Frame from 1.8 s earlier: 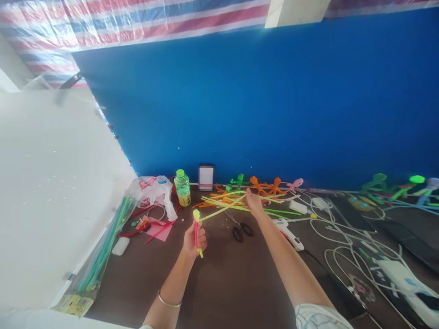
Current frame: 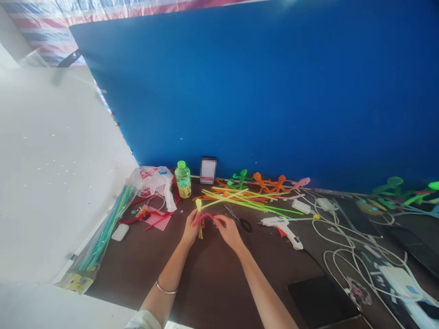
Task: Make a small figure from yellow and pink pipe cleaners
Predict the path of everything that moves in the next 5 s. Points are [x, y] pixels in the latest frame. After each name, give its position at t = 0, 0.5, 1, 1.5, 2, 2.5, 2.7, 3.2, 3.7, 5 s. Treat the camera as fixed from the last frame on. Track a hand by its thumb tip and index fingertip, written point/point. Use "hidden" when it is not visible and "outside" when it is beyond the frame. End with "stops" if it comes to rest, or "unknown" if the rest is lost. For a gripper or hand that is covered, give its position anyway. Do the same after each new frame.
short pink pipe cleaner: [206, 216] [220, 232] stops
white hot glue gun: [282, 227] [282, 227] [274, 227] [230, 213] stops
right hand: [215, 220]/[211, 221] [279, 231]/[291, 227] [266, 238]/[272, 238] [225, 222]/[231, 220] stops

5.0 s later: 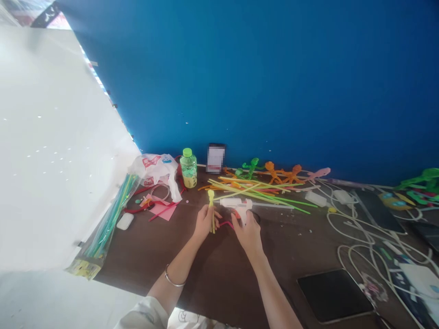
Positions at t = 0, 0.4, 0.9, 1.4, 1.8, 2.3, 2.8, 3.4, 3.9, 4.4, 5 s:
yellow pipe cleaner figure: [211, 203] [212, 203] [212, 203] [212, 204] [212, 204] [212, 203] [206, 202] [218, 215] stops
white hot glue gun: [240, 207] [240, 206] [240, 206] [240, 206] [239, 206] [250, 208] [254, 210] [245, 208] stops
left hand: [213, 205]/[215, 209] [213, 205]/[215, 209] [213, 205]/[215, 209] [213, 206]/[215, 209] [213, 206]/[215, 209] [213, 206]/[215, 210] [211, 207]/[213, 212] [241, 232]/[226, 225] stops
right hand: [235, 215]/[239, 214] [237, 214]/[239, 214] [238, 215]/[238, 213] [237, 215]/[238, 213] [238, 215]/[238, 212] [240, 215]/[248, 218] [253, 218]/[250, 215] [245, 219]/[243, 215] [270, 226]/[266, 223] [268, 221]/[263, 226] [261, 222]/[257, 216]

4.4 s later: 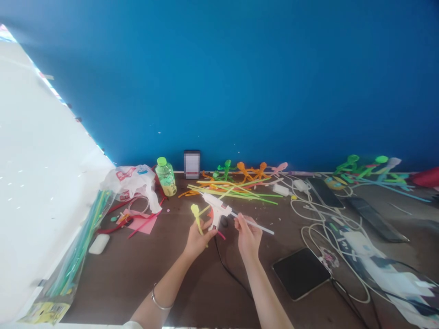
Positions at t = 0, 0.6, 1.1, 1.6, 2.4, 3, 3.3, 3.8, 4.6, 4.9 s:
yellow pipe cleaner figure: [198, 218] [198, 220] [198, 218] [200, 219] [197, 218] [200, 220] [201, 221] [199, 219] [189, 208] [187, 208]
white hot glue gun: [217, 207] [220, 208] [218, 206] [218, 208] [219, 206] [218, 207] [218, 207] [220, 207] [244, 217] [235, 219]
left hand: [216, 231]/[203, 227] [216, 230]/[203, 228] [216, 231]/[206, 226] [217, 232]/[211, 225] [216, 230]/[202, 228] [216, 231]/[210, 225] [217, 232]/[213, 221] [216, 231]/[205, 226] [192, 214]/[192, 216] [194, 222]/[187, 210]
right hand: [240, 216]/[237, 221] [234, 218]/[231, 213] [238, 219]/[237, 217] [238, 218]/[235, 224] [239, 222]/[241, 216] [238, 219]/[237, 219] [238, 218]/[236, 221] [235, 222]/[233, 216] [246, 228]/[247, 220] [237, 230]/[236, 224]

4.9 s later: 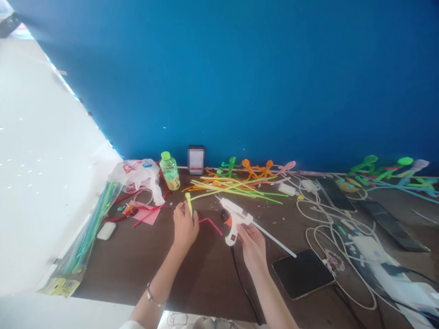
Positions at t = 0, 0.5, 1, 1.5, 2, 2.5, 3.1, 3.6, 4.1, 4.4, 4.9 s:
white hot glue gun: [236, 216] [208, 205] [200, 201] [201, 200] [200, 199] [200, 199] [199, 199] [201, 200] [210, 202] [210, 201] [218, 196]
left hand: [195, 216]/[189, 204] [215, 224]/[214, 228] [211, 217]/[210, 217] [211, 217]/[210, 217] [210, 216]/[208, 218] [209, 216]/[208, 215] [209, 216]/[207, 217] [211, 218]/[210, 217] [217, 236]/[212, 229] [183, 214]/[181, 215] [187, 212]/[187, 213]
right hand: [237, 226]/[237, 221] [225, 213]/[230, 201] [210, 191]/[209, 193] [210, 190]/[210, 192] [208, 189]/[208, 192] [207, 190]/[208, 192] [207, 190]/[208, 193] [209, 199]/[213, 194] [211, 207]/[212, 209] [211, 207]/[212, 208] [219, 201]/[220, 201]

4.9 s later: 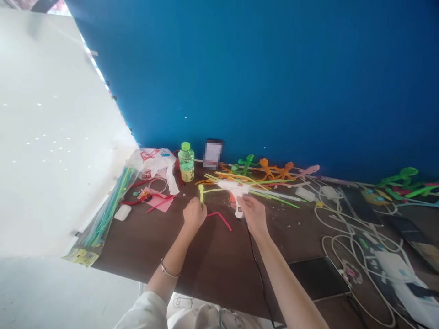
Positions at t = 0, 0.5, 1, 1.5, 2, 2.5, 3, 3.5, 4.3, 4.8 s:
short pink pipe cleaner: [219, 214] [219, 214] [219, 214] [214, 203] [207, 196] stops
white hot glue gun: [236, 192] [274, 208] [282, 218] stops
left hand: [201, 204]/[200, 206] [196, 191]/[197, 195] [204, 193]/[202, 198] [205, 196]/[206, 202] [208, 198]/[204, 207] [207, 197]/[207, 204] stops
right hand: [237, 197]/[237, 197] [276, 218]/[276, 211] [253, 220]/[250, 219] [222, 207]/[220, 207] [214, 199]/[212, 199] [214, 198]/[212, 199] [214, 199]/[212, 200] stops

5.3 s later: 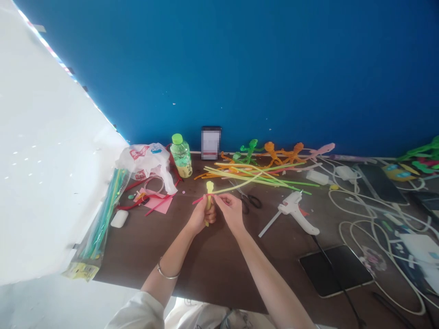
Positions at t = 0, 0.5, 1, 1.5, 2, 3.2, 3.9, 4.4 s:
yellow pipe cleaner figure: [210, 194] [210, 194] [212, 195] [213, 196] [212, 195] [239, 192] [228, 205] [228, 212]
short pink pipe cleaner: [208, 196] [208, 196] [211, 197] [212, 199] [212, 197] [237, 191] [224, 204] [227, 212]
left hand: [206, 193]/[212, 204] [206, 194]/[213, 205] [208, 195]/[214, 207] [209, 195]/[214, 207] [208, 195]/[213, 209] [250, 220]/[250, 209] [220, 201]/[220, 199] [225, 211]/[224, 208]
right hand: [216, 196]/[215, 199] [216, 197]/[215, 200] [217, 198]/[217, 201] [219, 198]/[219, 202] [218, 198]/[218, 202] [258, 213]/[253, 210] [250, 208]/[245, 206] [243, 210]/[241, 205]

